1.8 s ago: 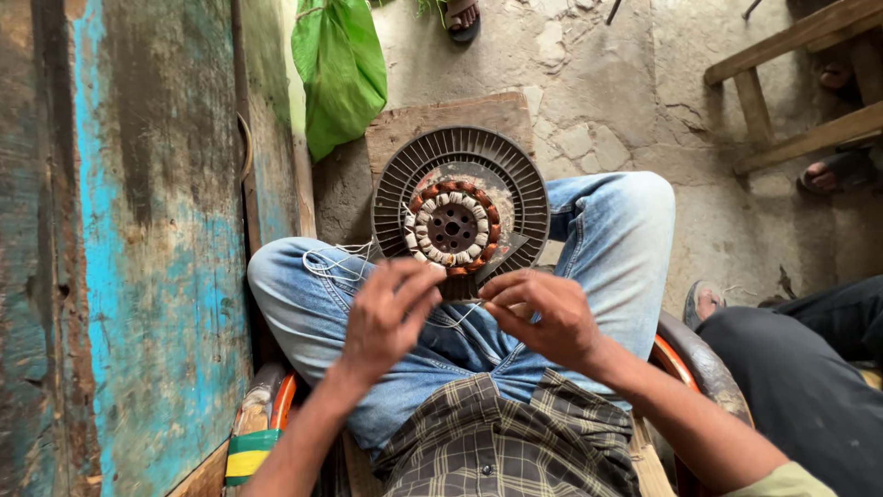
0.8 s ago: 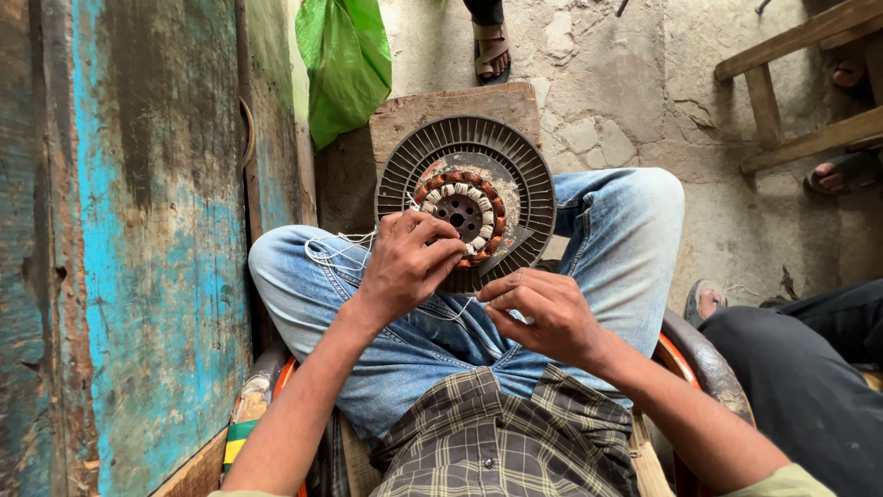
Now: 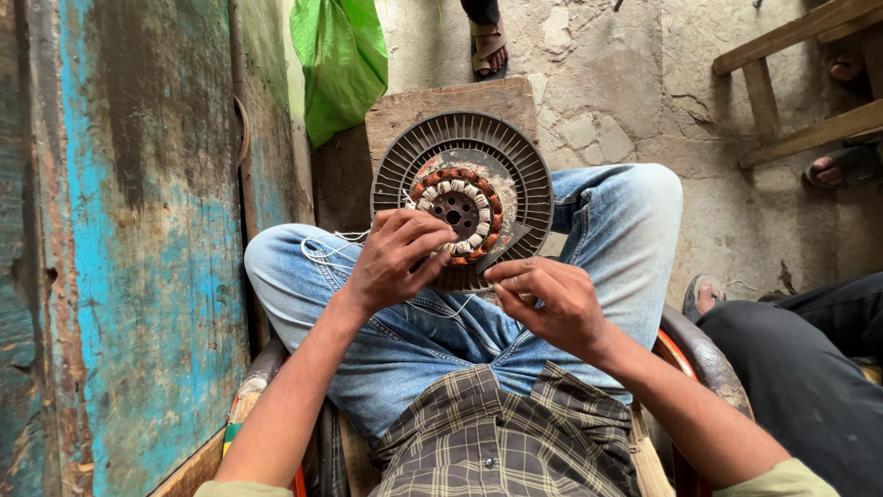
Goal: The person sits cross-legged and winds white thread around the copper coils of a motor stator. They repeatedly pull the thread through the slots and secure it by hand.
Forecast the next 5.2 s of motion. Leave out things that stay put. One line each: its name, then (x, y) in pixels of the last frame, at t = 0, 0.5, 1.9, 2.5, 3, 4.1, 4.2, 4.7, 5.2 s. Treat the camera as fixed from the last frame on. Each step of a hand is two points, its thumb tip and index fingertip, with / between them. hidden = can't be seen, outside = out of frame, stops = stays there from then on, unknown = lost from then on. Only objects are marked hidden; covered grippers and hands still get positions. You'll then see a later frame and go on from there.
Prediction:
right hand: (493, 291)/(508, 287) (487, 291)/(499, 284) (504, 269)/(517, 269) stops

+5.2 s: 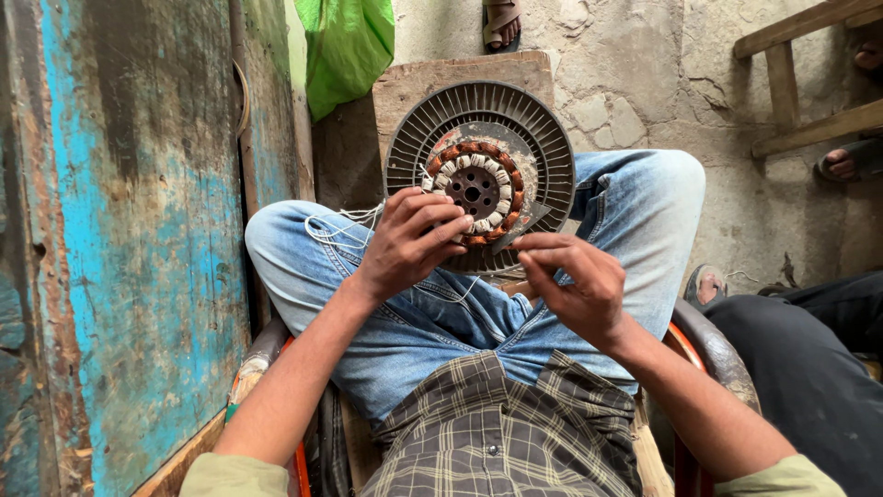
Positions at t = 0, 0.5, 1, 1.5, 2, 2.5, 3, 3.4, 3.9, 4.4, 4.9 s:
left hand: (467, 251)/(473, 217) (473, 283)/(482, 265) (454, 259)/(450, 253) (459, 267)/(455, 260) (462, 269)/(457, 262) (462, 270)/(458, 263) (463, 274)/(459, 258) (463, 274)/(459, 260) (462, 274)/(457, 264) (461, 304)/(486, 263) (474, 294)/(487, 282)
right hand: (522, 257)/(534, 257) (528, 263)/(544, 263) (515, 241)/(532, 249) (528, 229)/(542, 242) (526, 227)/(539, 238) (518, 234)/(533, 246) (508, 227)/(520, 224) (509, 224)/(521, 218) (506, 228)/(511, 224) (508, 281)/(513, 275) (513, 275)/(514, 265)

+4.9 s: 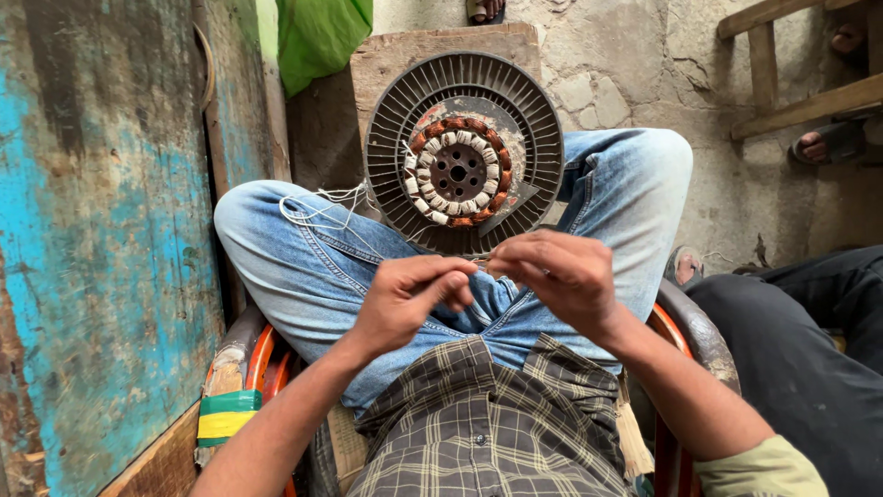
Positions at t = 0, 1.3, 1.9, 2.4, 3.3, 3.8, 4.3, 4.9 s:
left hand: (461, 280)/(475, 268) (451, 262)/(459, 249) (463, 266)/(453, 263) (446, 247)/(439, 248) (440, 243)/(435, 246) (441, 244)/(436, 246) (440, 243)/(435, 244) (451, 246)/(471, 231)
right hand: (502, 261)/(503, 251) (491, 262)/(499, 256) (474, 272)/(488, 265) (490, 231)/(504, 241) (488, 228)/(503, 236) (489, 231)/(502, 241) (492, 221)/(500, 226) (472, 223)/(477, 212)

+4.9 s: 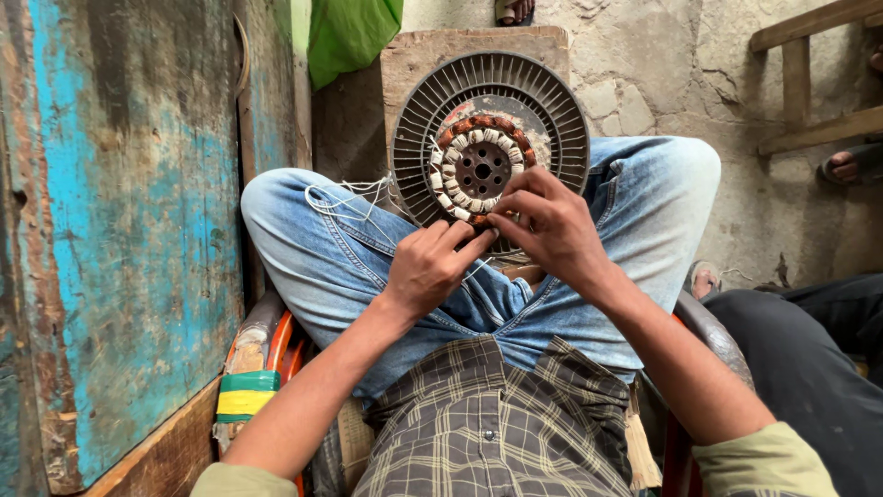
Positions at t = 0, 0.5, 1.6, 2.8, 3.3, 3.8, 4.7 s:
white thread: (350, 202) (352, 201) (356, 200) (613, 233) (514, 230) (620, 224) (618, 222)
left hand: (469, 243)/(491, 228) (470, 241)/(466, 234) (469, 251)/(466, 244) (443, 229)/(448, 245) (447, 232)/(453, 246) (444, 232)/(445, 239) (444, 230)/(440, 235)

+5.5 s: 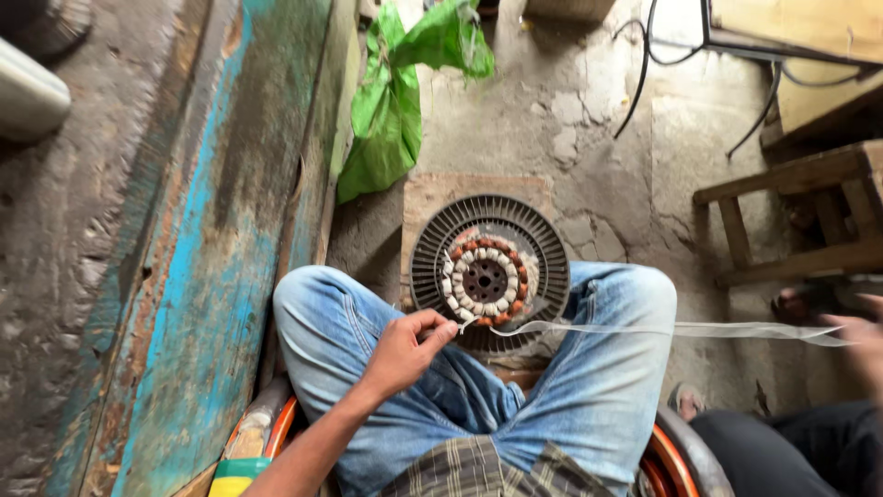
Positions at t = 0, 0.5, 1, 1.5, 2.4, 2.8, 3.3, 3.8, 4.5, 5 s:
white thread: (621, 329) (492, 347) (609, 358) (540, 325) (582, 315) (561, 326) (596, 333) (594, 322) (585, 309) (468, 384)
left hand: (453, 326)/(448, 333) (454, 324)/(451, 331) (456, 326)/(451, 332) (465, 335)/(462, 337) (464, 334)/(460, 338) (464, 333)/(460, 334) (462, 331)/(469, 329) (453, 313)/(453, 292) (448, 325)/(478, 311) (446, 317)/(478, 312)
right hand: (818, 341)/(810, 310) (521, 375)/(516, 369) (769, 375)/(807, 342) (594, 297)/(624, 267) (496, 341)/(517, 341) (612, 336)/(626, 350) (493, 361)/(490, 334) (488, 318)/(489, 314) (490, 312)/(496, 304) (472, 448)/(462, 455)

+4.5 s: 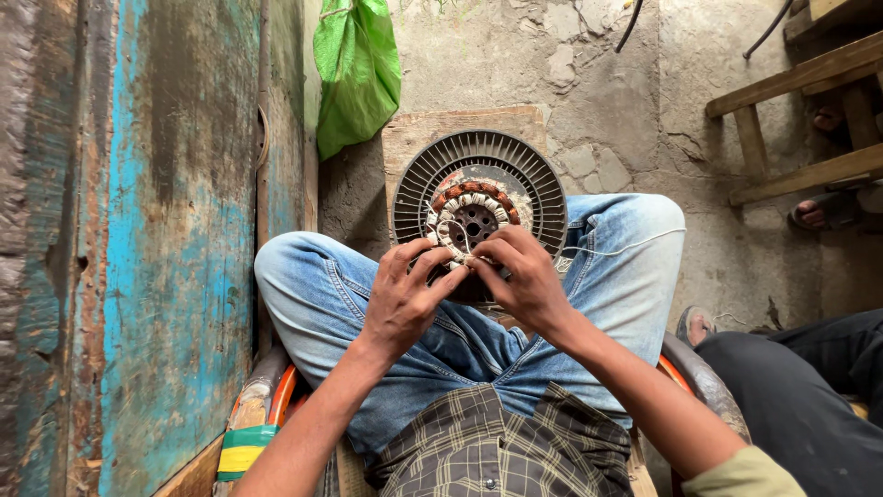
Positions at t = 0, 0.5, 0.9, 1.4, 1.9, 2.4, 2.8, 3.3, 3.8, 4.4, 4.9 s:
white thread: (579, 251) (459, 342) (478, 297) (454, 311) (452, 299) (494, 320) (508, 268) (425, 228) (429, 272) (548, 267) (460, 194)
left hand: (434, 283)/(464, 265) (433, 274)/(465, 266) (436, 280)/(464, 263) (439, 280)/(466, 265) (448, 282)/(464, 265) (462, 351)/(444, 342) (419, 299)/(413, 310) (325, 228)/(325, 224) (396, 287)/(406, 278) (417, 316)/(405, 262) (319, 234)/(298, 218)
right hand: (477, 264)/(484, 255) (467, 404)/(457, 413) (468, 314)/(487, 289) (442, 354)/(445, 350) (425, 351)/(435, 347) (541, 310)/(535, 313) (604, 243)/(606, 236) (537, 229)/(541, 223) (455, 262)/(458, 259) (435, 308)/(434, 301) (630, 165)/(630, 162)

